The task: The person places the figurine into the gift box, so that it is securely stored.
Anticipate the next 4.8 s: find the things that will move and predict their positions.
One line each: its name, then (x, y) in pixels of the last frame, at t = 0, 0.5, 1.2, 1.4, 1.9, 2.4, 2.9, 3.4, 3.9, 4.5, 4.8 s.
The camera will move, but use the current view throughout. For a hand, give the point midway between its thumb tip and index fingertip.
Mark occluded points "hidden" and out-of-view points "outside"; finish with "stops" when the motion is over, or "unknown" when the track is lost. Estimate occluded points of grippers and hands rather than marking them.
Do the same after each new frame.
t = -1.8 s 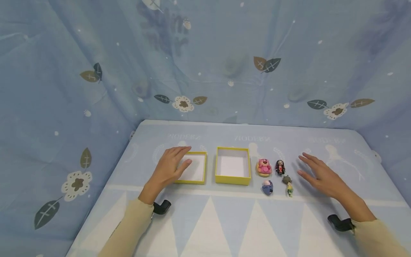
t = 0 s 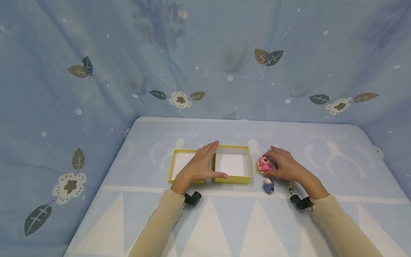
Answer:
pink bear figurine: (265, 165) (265, 164) (265, 160) (264, 159) (252, 153) (241, 156) (232, 158) (228, 159) (226, 159) stops
right hand: (263, 166) (263, 167) (263, 162) (261, 160) (250, 155) (239, 158) (229, 159) (224, 161) stops

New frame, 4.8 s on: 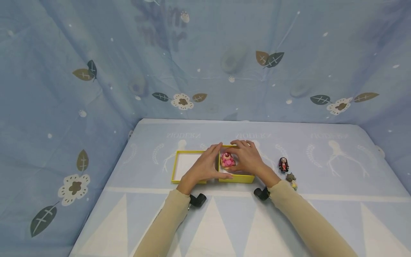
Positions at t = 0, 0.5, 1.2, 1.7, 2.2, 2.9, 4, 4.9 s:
blue donkey figurine: (271, 186) (271, 186) (271, 186) (271, 186) (271, 186) (271, 186) (271, 176) (272, 173)
right hand: (224, 161) (223, 162) (223, 161) (241, 157) (261, 172) (269, 186) (269, 178) (270, 175)

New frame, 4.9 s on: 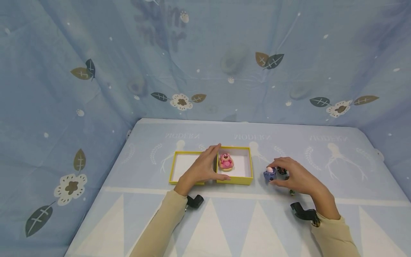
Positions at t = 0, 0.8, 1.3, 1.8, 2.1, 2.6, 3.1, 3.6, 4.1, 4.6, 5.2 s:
blue donkey figurine: (270, 175) (266, 170) (248, 161) (235, 161) (230, 164) (224, 169) stops
right hand: (269, 177) (266, 172) (248, 164) (234, 163) (228, 166) (223, 172) stops

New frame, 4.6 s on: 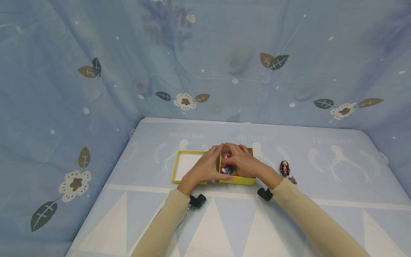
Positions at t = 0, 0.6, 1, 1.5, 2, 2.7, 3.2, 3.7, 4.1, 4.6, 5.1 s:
right hand: (225, 174) (225, 174) (225, 174) (225, 174) (235, 166) (276, 157) (283, 163) (282, 169) (282, 169) (283, 165) (283, 162)

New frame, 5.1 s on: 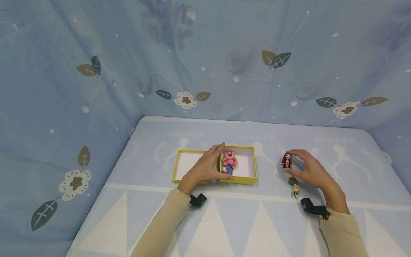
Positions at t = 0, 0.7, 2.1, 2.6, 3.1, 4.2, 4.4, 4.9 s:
black-haired girl figurine: (287, 161) (286, 161) (245, 154) (242, 158) (240, 159) stops
right hand: (285, 162) (283, 161) (242, 156) (238, 159) (236, 161) stops

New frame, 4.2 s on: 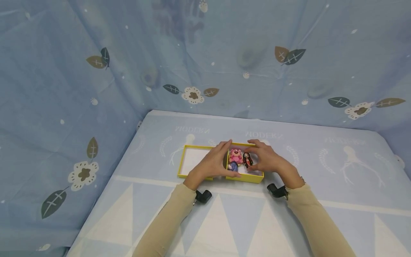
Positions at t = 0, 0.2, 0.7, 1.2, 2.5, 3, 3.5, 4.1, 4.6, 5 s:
right hand: (244, 162) (244, 162) (244, 162) (243, 162) (243, 162) (243, 161) (248, 155) (288, 171) (294, 183) (303, 189)

